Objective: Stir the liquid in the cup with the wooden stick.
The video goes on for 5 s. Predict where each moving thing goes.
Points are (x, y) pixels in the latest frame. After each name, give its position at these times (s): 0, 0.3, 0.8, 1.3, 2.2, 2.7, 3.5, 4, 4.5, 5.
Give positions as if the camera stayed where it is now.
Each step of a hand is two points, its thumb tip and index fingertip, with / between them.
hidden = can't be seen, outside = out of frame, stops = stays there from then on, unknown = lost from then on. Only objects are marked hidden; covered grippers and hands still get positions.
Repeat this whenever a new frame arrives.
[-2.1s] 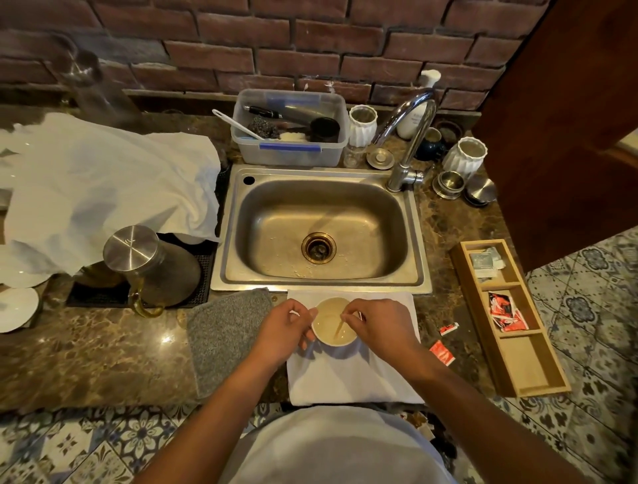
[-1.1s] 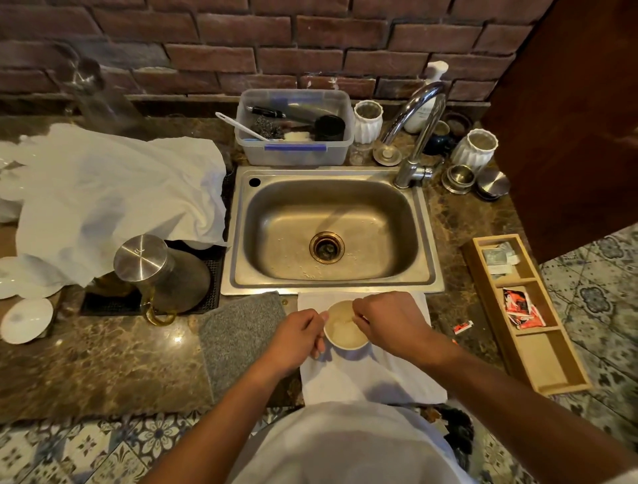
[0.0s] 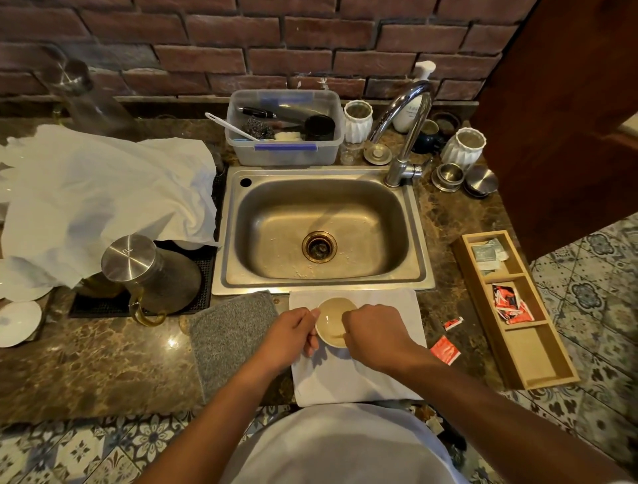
wooden stir stick: (340, 336) (332, 323) (336, 333) (334, 315) (336, 310) (329, 324) (328, 326) (334, 317) (340, 309) (331, 314)
right hand: (342, 335)/(346, 319) (334, 327)/(337, 306) (338, 332)/(342, 320) (335, 304)/(340, 292) (337, 297)/(345, 291) (328, 312)/(335, 308) (327, 314)/(331, 310) (336, 320)/(340, 310) (339, 295)/(344, 292) (335, 298)/(341, 295)

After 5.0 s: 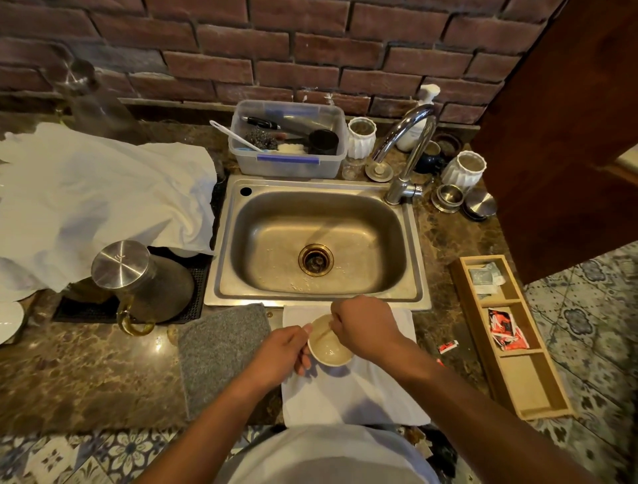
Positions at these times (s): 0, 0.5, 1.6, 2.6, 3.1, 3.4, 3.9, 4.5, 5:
wooden stir stick: (326, 332) (322, 342) (322, 343) (320, 344) (335, 336) (332, 344) (391, 348) (423, 347) (419, 350)
right hand: (330, 316)/(337, 313) (326, 326)/(330, 323) (325, 337)/(329, 322) (324, 342)/(328, 325) (343, 319)/(349, 321) (362, 336)/(369, 351) (412, 338)/(416, 358) (430, 354)/(426, 370) (409, 378)/(405, 380)

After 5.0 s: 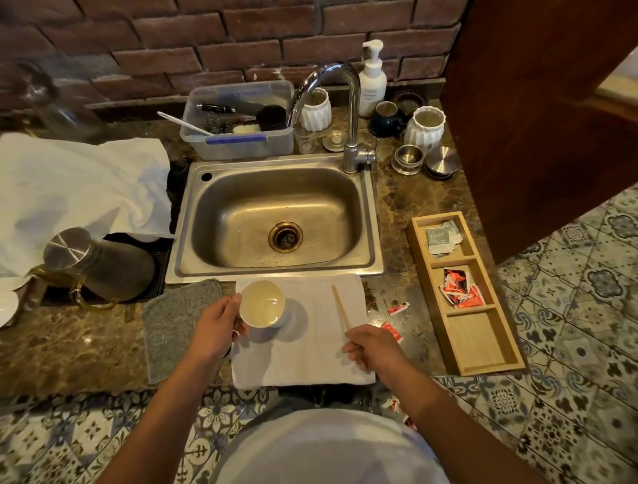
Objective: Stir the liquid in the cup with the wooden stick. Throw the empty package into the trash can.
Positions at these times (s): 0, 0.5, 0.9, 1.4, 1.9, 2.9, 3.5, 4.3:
empty red packet: (391, 332) (391, 332) (391, 332) (377, 338) (385, 336) (382, 338) (388, 337) (411, 381)
torn red packet strip: (399, 308) (399, 308) (399, 308) (399, 308) (399, 308) (389, 318) (395, 308) (380, 348)
left hand: (238, 296)/(245, 315) (238, 296)/(244, 315) (238, 297)/(244, 318) (243, 328)/(263, 347) (370, 315)/(372, 316) (395, 312)/(396, 310) (401, 291)/(394, 301) (383, 327)/(380, 344)
right hand: (349, 339)/(346, 341) (339, 340)/(342, 356) (338, 339)/(344, 356) (376, 326)/(377, 333) (386, 332)/(398, 329) (396, 340)/(401, 344) (397, 340)/(399, 349) (411, 399)/(392, 415)

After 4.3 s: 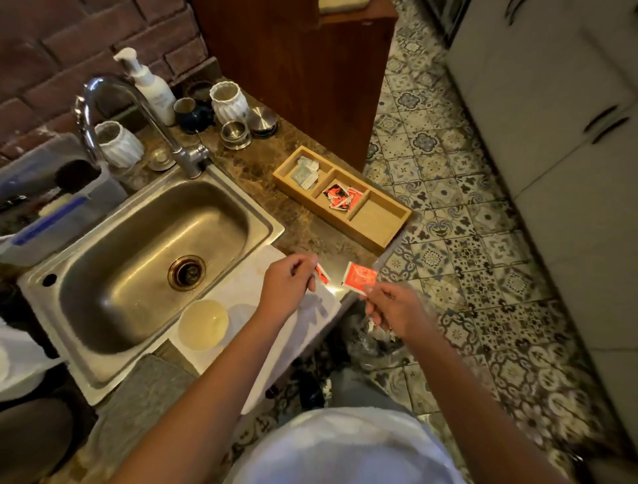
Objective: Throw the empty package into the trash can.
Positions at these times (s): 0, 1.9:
empty red packet: (360, 278) (407, 330)
torn red packet strip: (322, 273) (390, 320)
left hand: (312, 257)/(320, 271) (387, 312)/(384, 320)
right hand: (367, 287)/(365, 309) (407, 338)/(403, 341)

